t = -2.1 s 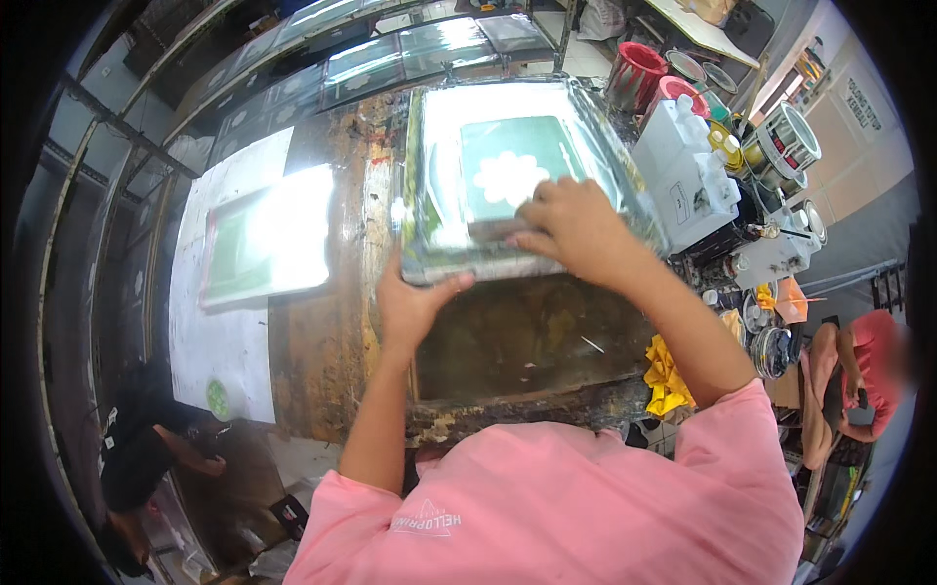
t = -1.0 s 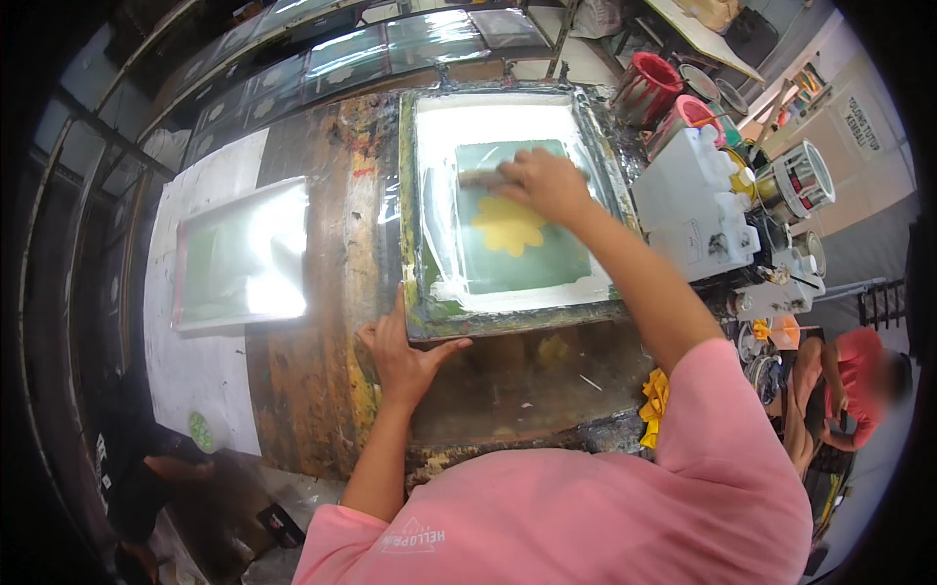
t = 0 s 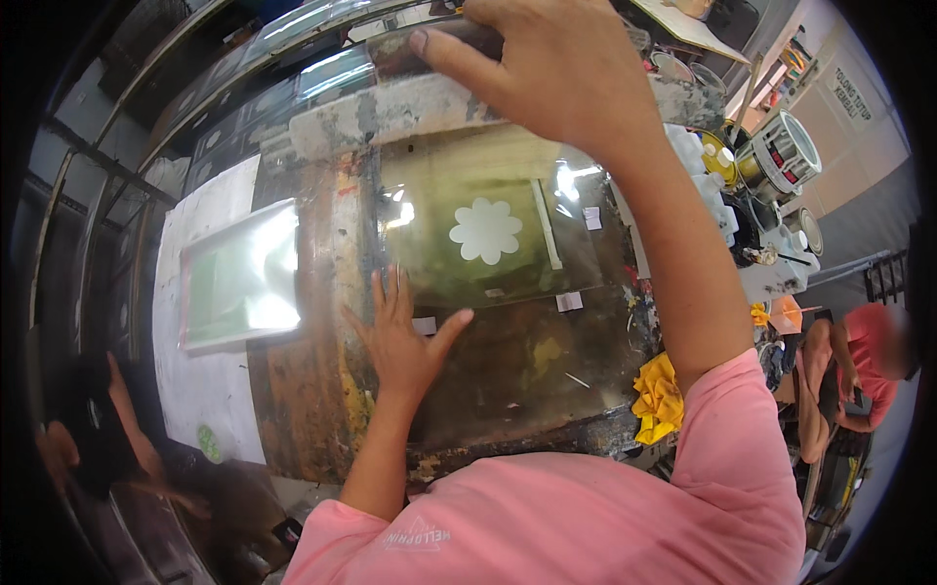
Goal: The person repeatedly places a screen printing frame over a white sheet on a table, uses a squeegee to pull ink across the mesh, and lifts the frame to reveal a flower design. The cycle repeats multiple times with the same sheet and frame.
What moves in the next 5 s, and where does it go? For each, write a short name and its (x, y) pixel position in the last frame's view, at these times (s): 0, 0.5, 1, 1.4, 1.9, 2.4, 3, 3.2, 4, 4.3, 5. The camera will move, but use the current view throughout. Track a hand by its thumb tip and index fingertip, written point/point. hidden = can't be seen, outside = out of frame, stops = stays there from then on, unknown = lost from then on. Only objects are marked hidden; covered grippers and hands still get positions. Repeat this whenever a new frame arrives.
screen printing frame: (483, 105) (441, 117) (417, 140) (417, 115) (467, 115) (452, 87) (455, 126) (489, 209) (493, 219) (494, 217) (496, 179)
wooden squeegee: (476, 41) (485, 56) (487, 74) (484, 46) (479, 61) (388, 33) (481, 193) (501, 231) (480, 153) (490, 161) (514, 171)
clear plastic sheet: (483, 227) (301, 271) (161, 358) (214, 513) (214, 513) (214, 513) hidden hidden hidden hidden hidden
clear plastic sheet: hidden hidden hidden (237, 281) (414, 244) (488, 236) (474, 246) stops
left hand: (460, 312)/(399, 271) (254, 324)/(226, 304) (218, 337)/(196, 320) (264, 308)/(263, 300) (491, 317)/(455, 257) (568, 345)/(544, 267) (440, 244)/(386, 214) (428, 304)/(375, 257) (453, 355)/(390, 298) (451, 354)/(383, 301) (403, 288)/(322, 244)
right hand: (434, 47)/(507, 53) (440, 71)/(497, 45) (453, 74)/(516, 52) (451, 63)/(504, 31) (421, 73)/(508, 71) (393, 26)/(502, 45) (429, 78)/(513, 66) (487, 246)/(495, 206) (464, 165)/(476, 151) (469, 180)/(476, 163) (473, 185)/(510, 156)

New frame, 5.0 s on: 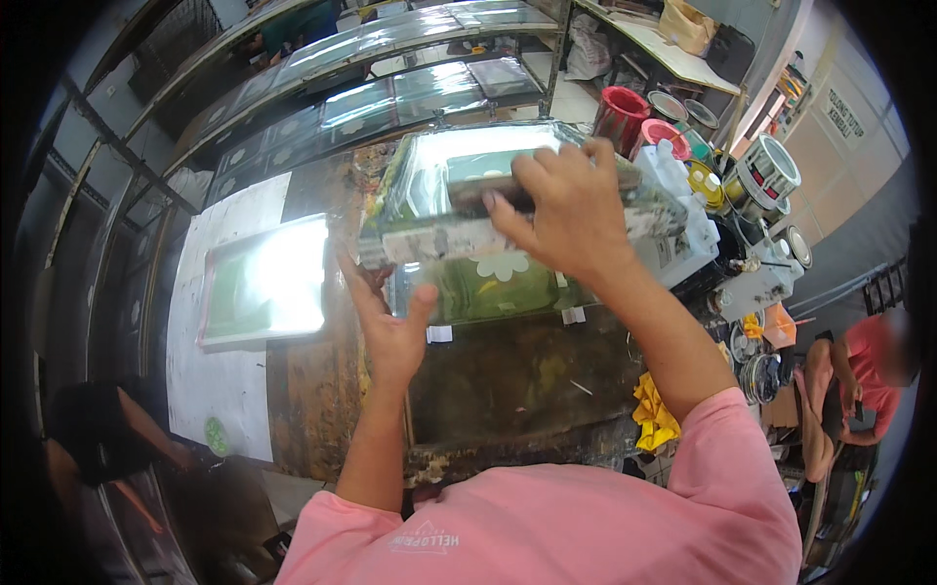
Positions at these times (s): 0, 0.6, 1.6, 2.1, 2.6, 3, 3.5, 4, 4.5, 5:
screen printing frame: (512, 197) (462, 131) (457, 144) (482, 153) (499, 137) (494, 121) (472, 125) (482, 176) (494, 148) (511, 233)
wooden squeegee: (527, 190) (510, 72) (515, 94) (518, 102) (500, 88) (495, 79) (495, 79) (514, 128) (504, 102) (525, 293)
clear plastic sheet: (498, 285) (460, 228) (180, 430) (180, 430) (180, 430) hidden hidden hidden hidden hidden
clear plastic sheet: hidden hidden (227, 294) (369, 281) (506, 245) (503, 244) (470, 262) (480, 270) (495, 249) hidden
left hand: (429, 288)/(356, 249) (386, 277)/(361, 254) (311, 315)/(301, 306) (456, 318)/(426, 284) (577, 347)/(548, 278) (581, 351)/(557, 277) (556, 323)/(522, 261) (561, 364)/(524, 303) (562, 371)/(531, 304) (465, 337)/(420, 302)
right hand: (494, 200)/(525, 178) (468, 83)/(526, 81) (493, 94)/(541, 89) (465, 115)/(520, 101) (452, 91)/(514, 93) (448, 78)/(520, 95) (449, 83)/(512, 76) (473, 136)/(525, 105) (463, 103)/(526, 84) (512, 305)/(519, 282)

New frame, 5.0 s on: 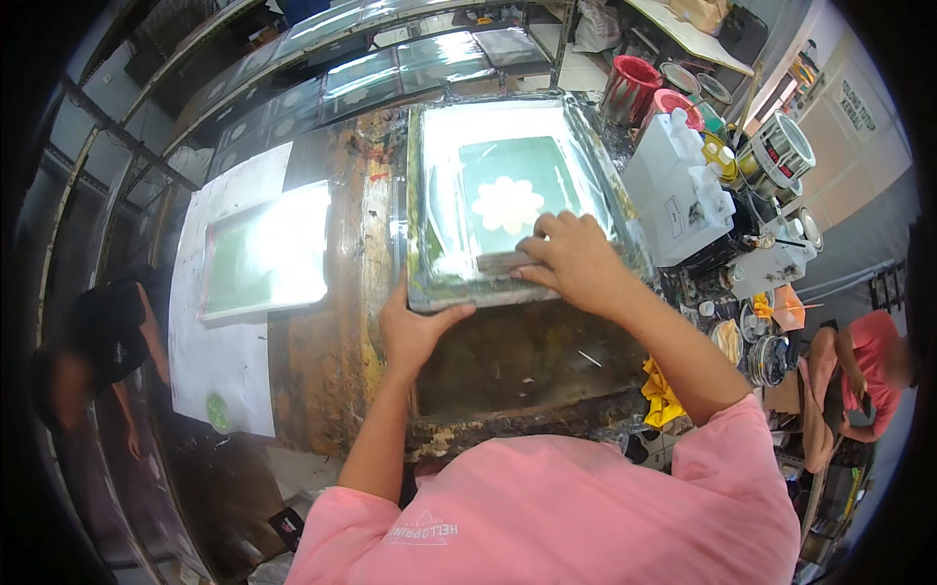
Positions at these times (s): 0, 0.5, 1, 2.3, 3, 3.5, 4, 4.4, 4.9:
screen printing frame: (520, 197) (514, 211) (514, 208) (462, 81) (463, 91) (482, 104) (507, 84) (506, 84) (495, 118)
wooden squeegee: (534, 259) (519, 196) (511, 164) (516, 31) (523, 44) (524, 55) (504, 40) (502, 40) (525, 71)
clear plastic sheet: hidden hidden hidden (393, 193) (150, 368) (150, 368) (150, 368) (150, 368) hidden
clear plastic sheet: hidden hidden hidden hidden (264, 256) (410, 232) (499, 223) stops
left hand: (472, 305)/(425, 268) (472, 337)/(422, 293) (474, 330)/(410, 275) (334, 267)/(313, 245) (316, 285)/(302, 271) (476, 293)/(443, 248) (596, 313)/(564, 246) (600, 317)/(567, 245) (487, 228)/(431, 203)
right hand: (521, 272)/(528, 248) (498, 215)/(503, 194) (486, 177)/(497, 165) (485, 33)/(525, 23) (489, 57)/(541, 51) (476, 61)/(514, 34) (466, 35)/(528, 47) (451, 27)/(526, 46) (481, 82)/(526, 48)

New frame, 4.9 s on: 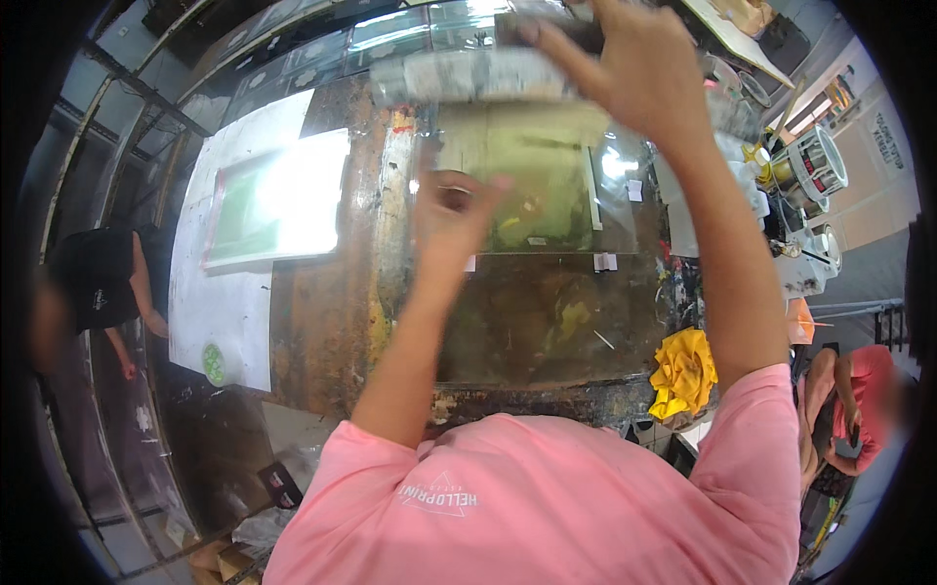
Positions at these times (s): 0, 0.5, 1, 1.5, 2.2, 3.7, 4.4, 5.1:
screen printing frame: (542, 76) (545, 174) (542, 174) (544, 171) (548, 78) (519, 62) (554, 52) (554, 54)
wooden squeegee: (578, 34) (555, 258) (538, 119) (556, 216) (572, 34) (575, 17) (561, 4) (572, 9)
clear plastic sheet: (527, 190) hidden hidden hidden (525, 178) (156, 282) (156, 282) hidden
clear plastic sheet: hidden hidden hidden hidden hidden (275, 209) (520, 188) (529, 190)
left hand: (517, 191)/(457, 160) (486, 290)/(437, 244) (485, 301)/(434, 239) (484, 291)/(424, 236) (491, 275)/(429, 226) (305, 229)/(305, 228) (608, 289)/(574, 211) (611, 295)/(585, 222)
right hand: (532, 36)/(580, 12) (539, 278)/(546, 254) (517, 123)/(529, 115) (534, 230)/(547, 212) (543, 35)/(579, 25) (539, 23)/(589, 17) outside/(584, 23) outside/(581, 21)

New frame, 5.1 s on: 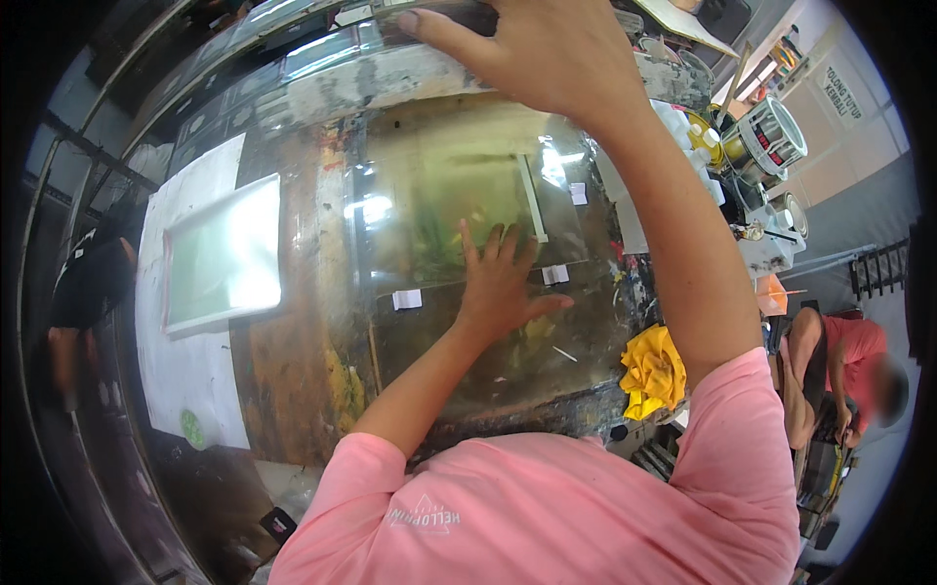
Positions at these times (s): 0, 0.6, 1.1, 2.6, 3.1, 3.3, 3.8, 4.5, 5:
screen printing frame: (461, 73) (480, 185) (481, 194) (479, 79) (444, 65) (417, 76) (408, 72) (444, 93) (449, 55)
wooden squeegee: (476, 18) (503, 239) (488, 193) (487, 30) (475, 12) (485, 23) (477, 11) (482, 38) (446, 8)
clear plastic sheet: (468, 209) hidden hidden (454, 199) (282, 190) (214, 242) (158, 268) stops
clear plastic sheet: hidden hidden hidden hidden hidden hidden (221, 271) (369, 225) (460, 211)
left hand: (567, 305)/(530, 234) (438, 297)/(386, 255) (443, 330)/(380, 276) (440, 298)/(376, 264) (282, 239)/(262, 215) (228, 257)/(204, 237) (268, 290)/(252, 278) (448, 288)/(405, 239) (558, 313)/(520, 236)
right hand: (409, 20)/(490, 28) (481, 258)/(491, 231) (465, 215)/(471, 193) (438, 30)/(486, 40) (435, 9)/(500, 21) (444, 20)/(505, 26) (446, 16)/(514, 27) (431, 42)/(480, 15) (397, 2)/(474, 16)

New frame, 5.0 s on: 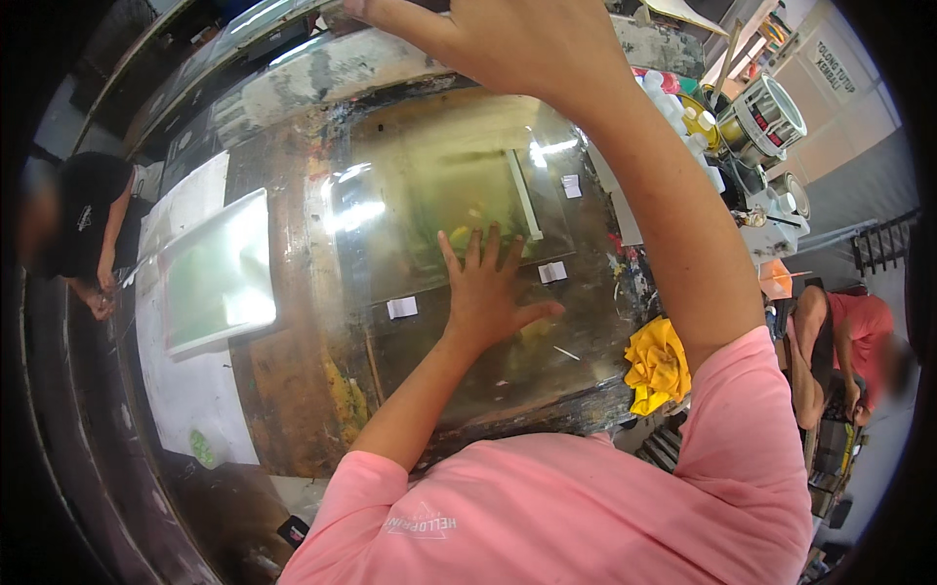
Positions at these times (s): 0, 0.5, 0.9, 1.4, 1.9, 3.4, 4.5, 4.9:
screen printing frame: (417, 56) (429, 59) (445, 149) (473, 195) (469, 191) (411, 47) (383, 71) (422, 83)
wooden squeegee: (410, 6) (426, 8) (472, 114) (492, 277) (444, 110) outside (442, 5) (430, 28)
clear plastic sheet: (451, 212) (455, 212) (449, 241) hidden hidden (429, 190) (125, 273) (125, 273)
clear plastic sheet: hidden hidden hidden hidden hidden hidden (256, 251) (439, 210)
left hand: (557, 311)/(515, 234) (565, 314)/(529, 236) (382, 230)/(334, 198) (436, 329)/(373, 285) (438, 336)/(368, 281) (352, 226)/(322, 206) (313, 281)/(297, 274) (536, 293)/(487, 222)
right hand: (353, 5)/(442, 11) (357, 8)/(451, 11) (416, 130)/(448, 66) (478, 301)/(481, 273) (428, 130)/(442, 118) outside/(461, 3) (398, 26)/(456, 2) (381, 35)/(460, 29)

